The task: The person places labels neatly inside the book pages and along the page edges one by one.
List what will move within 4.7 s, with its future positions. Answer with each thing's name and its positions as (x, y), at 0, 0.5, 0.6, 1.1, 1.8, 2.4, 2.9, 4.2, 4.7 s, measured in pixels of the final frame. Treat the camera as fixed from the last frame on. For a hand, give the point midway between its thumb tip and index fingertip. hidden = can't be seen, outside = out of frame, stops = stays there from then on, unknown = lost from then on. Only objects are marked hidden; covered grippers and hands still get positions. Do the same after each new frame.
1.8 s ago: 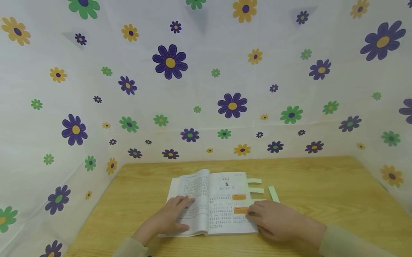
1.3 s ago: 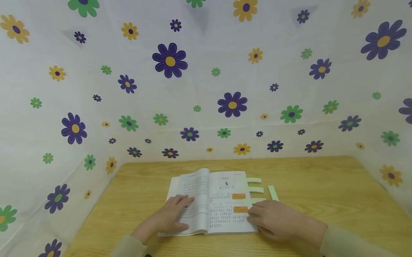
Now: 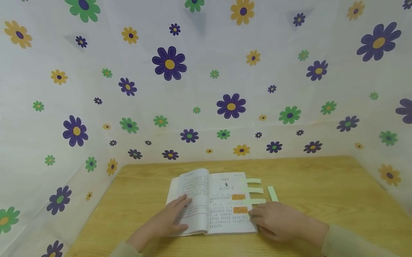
yellow-covered paperback book: (209, 203) (209, 203) (209, 203) (210, 203) (210, 202) (210, 203) (210, 202) (216, 200) (221, 200)
left hand: (186, 207) (185, 208) (184, 207) (182, 209) (179, 220) (175, 218) (174, 214) (187, 206) (199, 206)
right hand: (245, 219) (245, 218) (245, 218) (246, 217) (242, 211) (237, 209) (232, 204) (233, 189) (234, 184)

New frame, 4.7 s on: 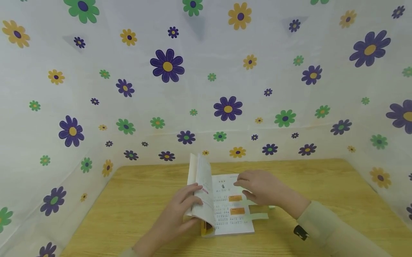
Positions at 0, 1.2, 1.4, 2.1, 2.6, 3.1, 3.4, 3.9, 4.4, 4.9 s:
yellow-covered paperback book: (218, 201) (225, 202) stops
left hand: (196, 207) (219, 209) (222, 210) (229, 212) (233, 215) (237, 219) (239, 223) (237, 223) (235, 224) (236, 230)
right hand: (231, 186) (226, 179) (225, 179) (229, 182) (234, 185) (236, 190) (237, 193) (236, 197) (235, 200) (235, 202)

